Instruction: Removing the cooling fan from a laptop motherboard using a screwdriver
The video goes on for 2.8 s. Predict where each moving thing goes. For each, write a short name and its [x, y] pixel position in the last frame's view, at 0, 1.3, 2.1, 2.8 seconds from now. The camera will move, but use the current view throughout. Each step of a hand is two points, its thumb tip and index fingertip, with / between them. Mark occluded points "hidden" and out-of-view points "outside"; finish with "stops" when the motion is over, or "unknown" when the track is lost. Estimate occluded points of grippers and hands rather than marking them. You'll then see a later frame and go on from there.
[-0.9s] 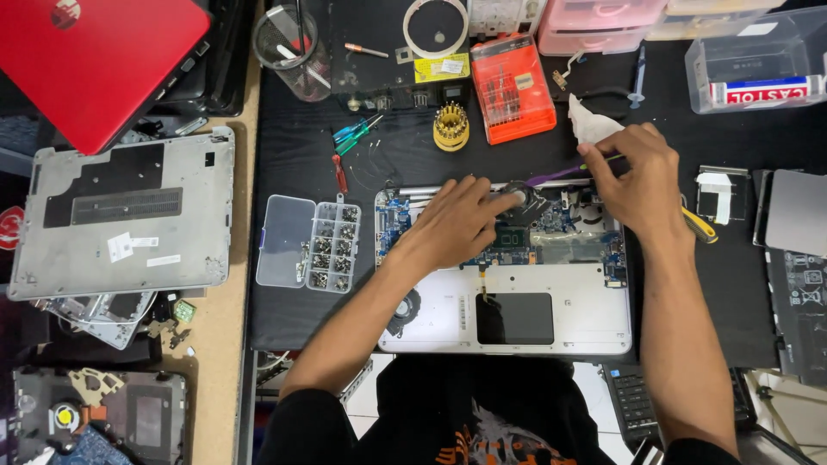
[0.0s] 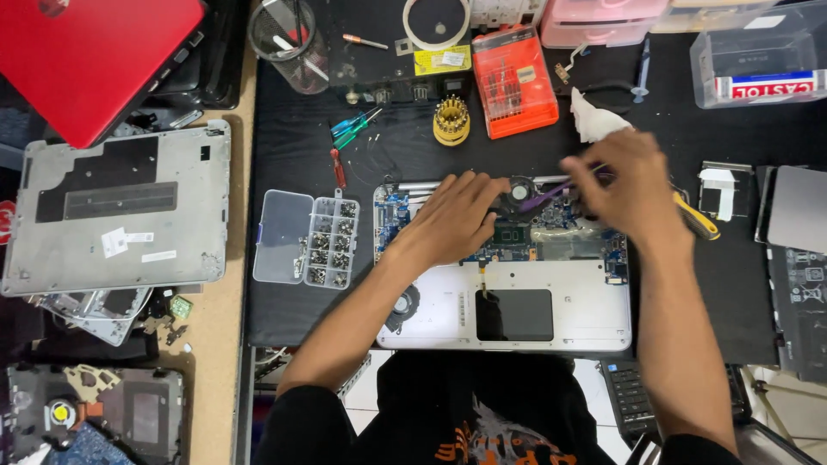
purple-handled tool: [561, 189] [572, 186] [578, 186] [570, 174]
left hand: [493, 214]/[505, 192] [492, 213]/[488, 214] stops
right hand: [562, 165]/[580, 170] [580, 158]/[594, 164] [586, 158]/[603, 165] [577, 149]/[592, 152]

